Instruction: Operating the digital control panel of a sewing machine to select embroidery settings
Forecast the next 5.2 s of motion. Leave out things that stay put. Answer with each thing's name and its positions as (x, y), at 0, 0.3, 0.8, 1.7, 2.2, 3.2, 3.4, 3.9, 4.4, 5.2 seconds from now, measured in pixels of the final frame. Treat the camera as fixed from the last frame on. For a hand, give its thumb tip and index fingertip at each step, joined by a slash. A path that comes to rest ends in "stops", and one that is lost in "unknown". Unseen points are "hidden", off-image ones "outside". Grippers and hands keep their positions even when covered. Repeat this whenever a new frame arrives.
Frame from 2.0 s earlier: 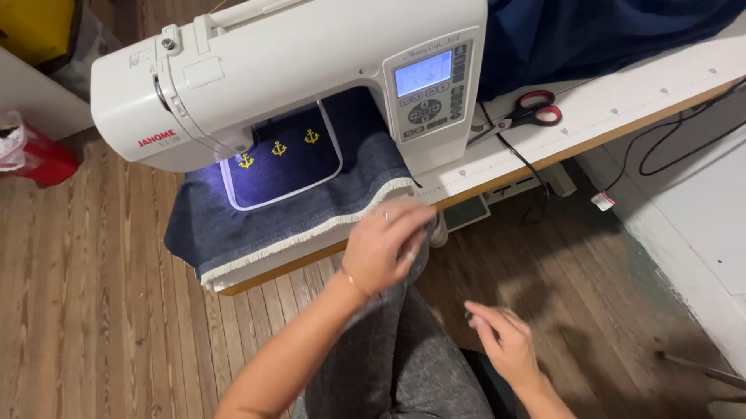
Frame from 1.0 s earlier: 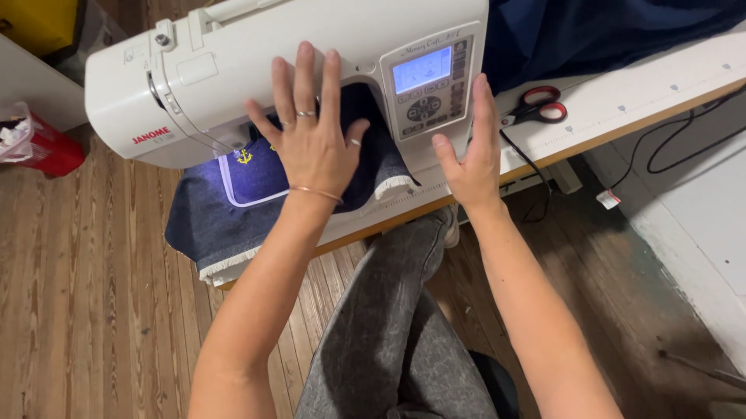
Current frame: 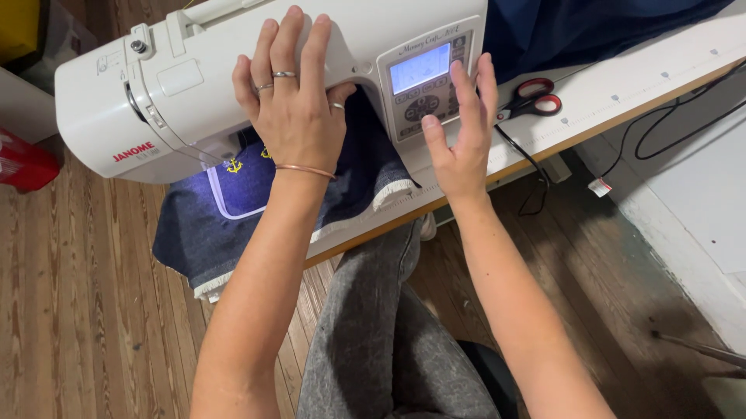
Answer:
right hand: (429, 114)/(457, 67) (423, 115)/(451, 67) (413, 110)/(430, 64) (439, 146)/(435, 116) (437, 152)/(450, 103) (437, 138)/(446, 88) (433, 132)/(440, 84) (427, 132)/(428, 84) (414, 133)/(416, 84) (430, 128)/(441, 74)

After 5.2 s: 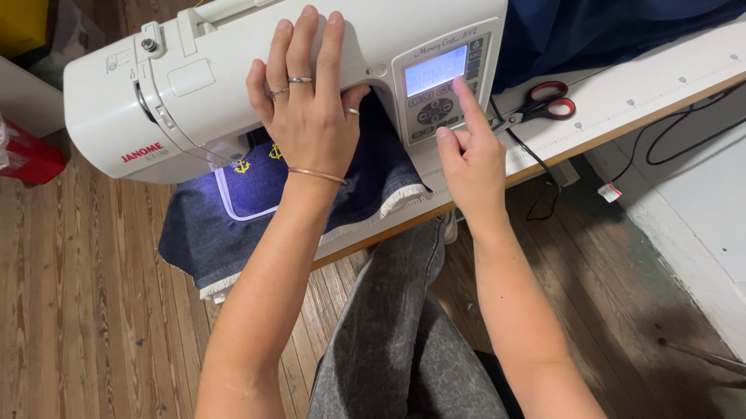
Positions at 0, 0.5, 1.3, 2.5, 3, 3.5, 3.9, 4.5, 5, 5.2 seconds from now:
right hand: (445, 133)/(458, 78) (442, 134)/(445, 87) (427, 126)/(427, 76) (434, 123)/(428, 81) (430, 130)/(426, 82) (454, 142)/(457, 94) (452, 140)/(457, 86) (463, 133)/(459, 85) (444, 148)/(435, 108) (439, 146)/(429, 100)

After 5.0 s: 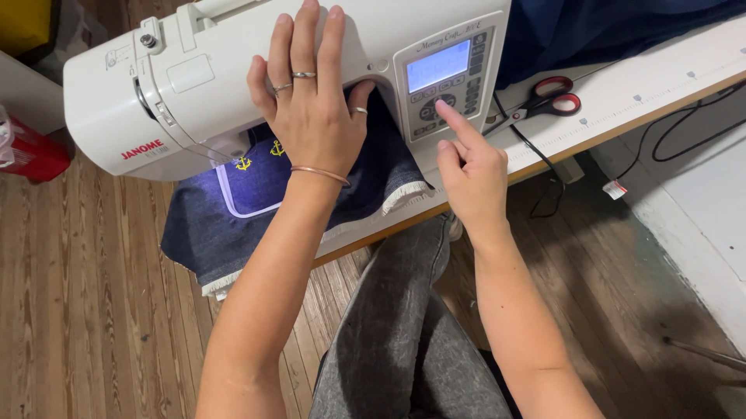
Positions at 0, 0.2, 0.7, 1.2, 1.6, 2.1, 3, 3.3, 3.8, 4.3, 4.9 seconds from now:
right hand: (447, 144)/(439, 104) (442, 143)/(432, 96) (436, 140)/(428, 93) (446, 144)/(440, 99) (445, 149)/(439, 101) (426, 132)/(418, 83) (452, 133)/(450, 84) (454, 135)/(450, 86) (451, 125)/(450, 74) (446, 121)/(445, 70) (455, 145)/(449, 103)

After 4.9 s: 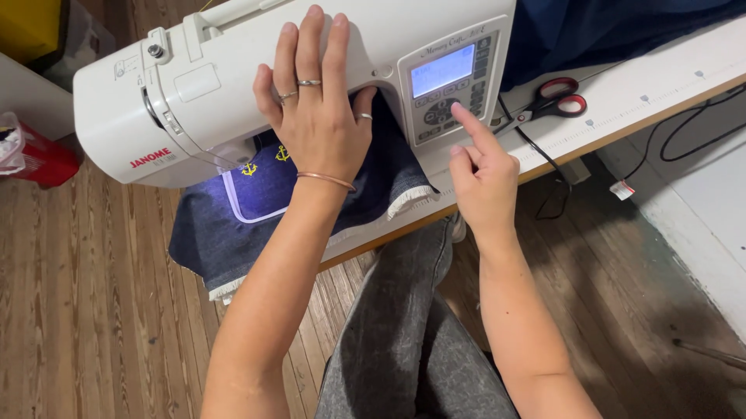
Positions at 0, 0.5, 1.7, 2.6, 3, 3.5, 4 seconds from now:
left hand: (367, 81)/(338, 23) (365, 84)/(337, 25) (373, 93)/(335, 11) stops
right hand: (460, 149)/(454, 107) (452, 134)/(454, 79) (452, 121)/(448, 72) (469, 147)/(474, 92) (461, 144)/(459, 92) (449, 132)/(446, 80) (454, 126)/(450, 82)

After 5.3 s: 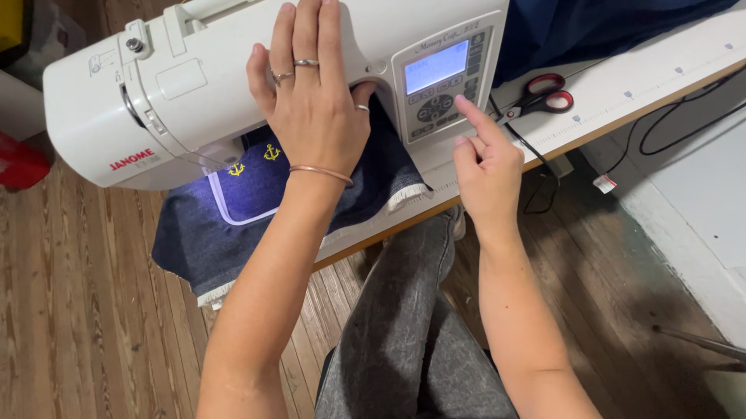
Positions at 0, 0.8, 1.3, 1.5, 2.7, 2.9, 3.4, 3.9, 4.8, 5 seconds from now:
right hand: (464, 143)/(457, 98) (461, 117)/(467, 61) (466, 135)/(462, 88) (448, 140)/(438, 97) (425, 131)/(412, 83) (432, 132)/(420, 84) (431, 134)/(418, 86) (442, 135)/(436, 88) (469, 132)/(476, 77) (469, 122)/(477, 67)

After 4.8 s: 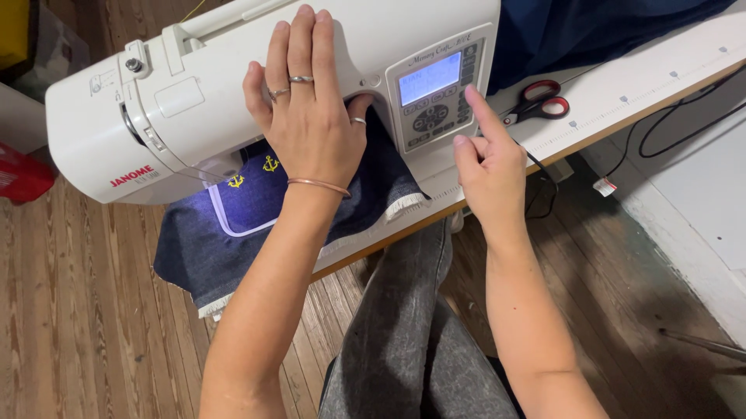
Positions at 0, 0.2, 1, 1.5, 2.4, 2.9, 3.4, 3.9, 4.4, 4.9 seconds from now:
right hand: (463, 141)/(469, 87) (463, 132)/(469, 78) (465, 144)/(460, 98) (451, 132)/(445, 86) (444, 157)/(432, 122) (448, 155)/(444, 109) (447, 155)/(447, 107) (449, 154)/(448, 106) (468, 137)/(460, 98) (446, 130)/(444, 83)

